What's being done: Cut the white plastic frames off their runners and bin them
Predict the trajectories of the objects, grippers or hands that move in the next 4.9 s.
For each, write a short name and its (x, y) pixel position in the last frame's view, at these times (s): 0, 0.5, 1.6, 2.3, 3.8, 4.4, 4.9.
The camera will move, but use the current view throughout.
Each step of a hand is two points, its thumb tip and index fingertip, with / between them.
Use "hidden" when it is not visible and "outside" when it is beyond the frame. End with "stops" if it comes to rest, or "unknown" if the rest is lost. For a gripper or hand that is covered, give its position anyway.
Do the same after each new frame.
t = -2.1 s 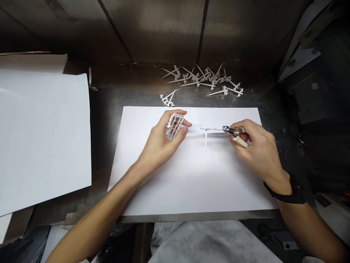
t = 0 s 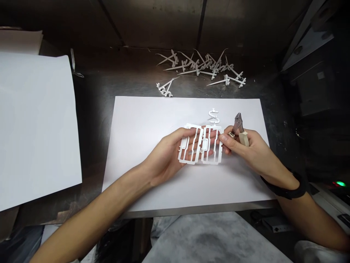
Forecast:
cream-handled side cutters: (240, 129) (240, 128) (231, 146) (233, 151) (248, 139) (247, 124) (278, 110)
white plastic frame: (190, 144) (191, 145) (182, 136) (185, 139) (188, 141) (192, 149) (179, 142)
white plastic frame: (212, 145) (211, 146) (199, 140) (202, 147) (209, 145) (213, 147) (324, 133)
white plastic runner: (213, 117) (213, 117) (220, 125) (223, 132) (229, 112) stops
left hand: (199, 129)/(213, 128) (203, 132)/(217, 133) (209, 145)/(209, 137) (210, 148)/(209, 148) (213, 151)/(210, 141) (199, 126)/(214, 131) (188, 124)/(196, 124)
right hand: (216, 139)/(225, 148) (216, 141)/(221, 149) (220, 150)/(231, 155) (218, 159)/(228, 166) (220, 147)/(222, 149) (225, 135)/(225, 137) (281, 128)/(265, 131)

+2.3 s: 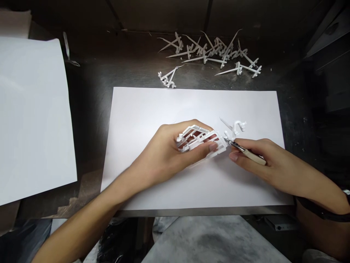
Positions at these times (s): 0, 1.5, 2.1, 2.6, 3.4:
cream-handled side cutters: (244, 151) (267, 139) (265, 120) (312, 102) (345, 107)
white plastic frame: (190, 136) (193, 138) (197, 148) (183, 139) (182, 143)
white plastic frame: (209, 146) (218, 144) (222, 146) outside (297, 162)
white plastic runner: (234, 129) (243, 105) stops
left hand: (219, 148)/(217, 147) (223, 152)/(219, 140) (206, 121)/(223, 128) (194, 119)/(203, 118) (192, 112)/(205, 126)
right hand: (227, 159)/(236, 167) (231, 147)/(233, 149) (236, 132)/(235, 135) (321, 126)/(288, 129) (286, 137)/(282, 144)

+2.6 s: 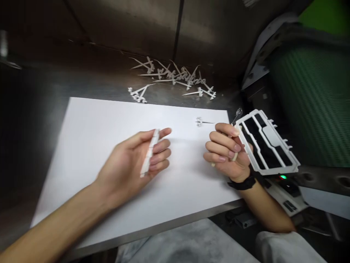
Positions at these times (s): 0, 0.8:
cream-handled side cutters: (236, 123) (246, 127)
white plastic frame: (266, 142) (231, 164)
right hand: (238, 138)/(230, 140) (222, 146)/(224, 152)

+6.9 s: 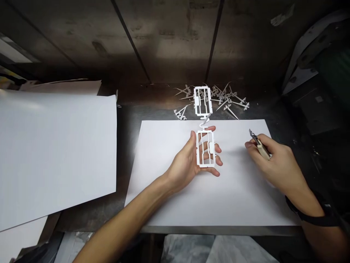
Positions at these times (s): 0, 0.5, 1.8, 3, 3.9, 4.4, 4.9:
cream-handled side cutters: (259, 145) (261, 143) (260, 142) (256, 145) (245, 161) (248, 167) (249, 166)
white plastic frame: (206, 149) (210, 154) (210, 160) (211, 157) (215, 155) (216, 158) (214, 158)
white plastic frame: (203, 101) (207, 95) (216, 107) (220, 104) (255, 116) (258, 129) (258, 132)
white plastic runner: (204, 123) (208, 127) (213, 131) (215, 131) (230, 140) (234, 148) (232, 148)
left hand: (194, 130)/(216, 129) (199, 133)/(223, 137) (221, 146)/(215, 149) (206, 137)/(224, 142) (231, 165)/(227, 163) (231, 166)/(234, 171) (229, 162)/(232, 169)
right hand: (248, 145)/(252, 153) (248, 143)/(253, 152) (247, 142)/(252, 151) (246, 144)/(253, 153) (232, 164)/(241, 170) (235, 176)/(241, 178) (238, 173)/(246, 178)

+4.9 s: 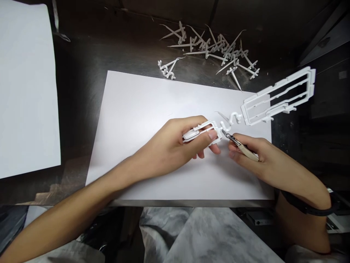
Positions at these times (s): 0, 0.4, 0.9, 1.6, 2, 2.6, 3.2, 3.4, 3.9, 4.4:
cream-handled side cutters: (240, 146) (237, 148) (237, 149) (237, 152) (233, 147) (241, 127) (247, 134) (276, 116) (295, 108) (272, 114)
white plastic frame: (202, 133) (202, 137) (201, 138) (202, 137) (200, 134) (179, 98) (167, 105) (167, 106) (172, 113) (182, 124)
white plastic frame: (278, 97) (269, 108) (258, 110) (269, 112) (264, 105) (215, 131) (218, 124) (234, 128) (247, 114) (227, 111)
white plastic runner: (230, 121) (229, 126) (226, 128) (228, 129) (226, 125) (194, 131) (199, 112) (207, 120) (220, 94) (211, 80)
left hand: (222, 140)/(223, 149) (222, 141)/(221, 152) (221, 142)/(219, 152) (218, 143)/(217, 155) (217, 139)/(215, 149) (195, 93)/(201, 84) (155, 65)/(192, 81) (148, 64)/(192, 75) (155, 78)/(197, 84) (181, 90)/(212, 101)
right hand: (226, 153)/(233, 159) (223, 155)/(228, 161) (220, 158)/(235, 167) (222, 157)/(228, 164) (218, 148)/(229, 161) (230, 129)/(231, 120) (231, 132)/(236, 134) (244, 123)/(250, 126) (261, 111)/(261, 119) (240, 121)/(239, 118)

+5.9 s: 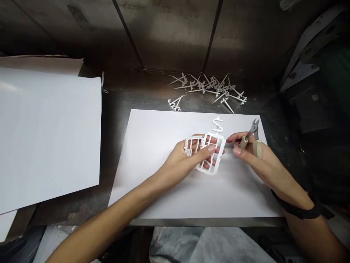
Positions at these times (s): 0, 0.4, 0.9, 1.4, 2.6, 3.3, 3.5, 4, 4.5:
cream-handled side cutters: (253, 137) (239, 160) (234, 163) (234, 166) (231, 162) (250, 140) (246, 142) (248, 139) (246, 138)
white plastic frame: (194, 148) (189, 148) (191, 150) (193, 152) (193, 150) (200, 161) stops
white plastic frame: (211, 153) (207, 155) (206, 156) (205, 160) (206, 156) (222, 155) (222, 159) (222, 157) (224, 160)
white plastic runner: (218, 125) (223, 134) (224, 141) (225, 146) (232, 130) stops
left hand: (219, 147)/(221, 145) (214, 151)/(213, 154) (215, 156)/(214, 156) (214, 158)/(214, 159) (212, 155)/(211, 155) (205, 137)/(220, 143) (201, 133)/(214, 135) (198, 130)/(217, 134) (196, 130)/(217, 137)
right hand: (233, 148)/(230, 143) (225, 165)/(234, 172) (222, 172)/(234, 177) (222, 175)/(233, 182) (219, 166)/(241, 176) (230, 149)/(235, 154) (227, 153)/(233, 156) (228, 152)/(233, 155) (229, 150)/(234, 156)

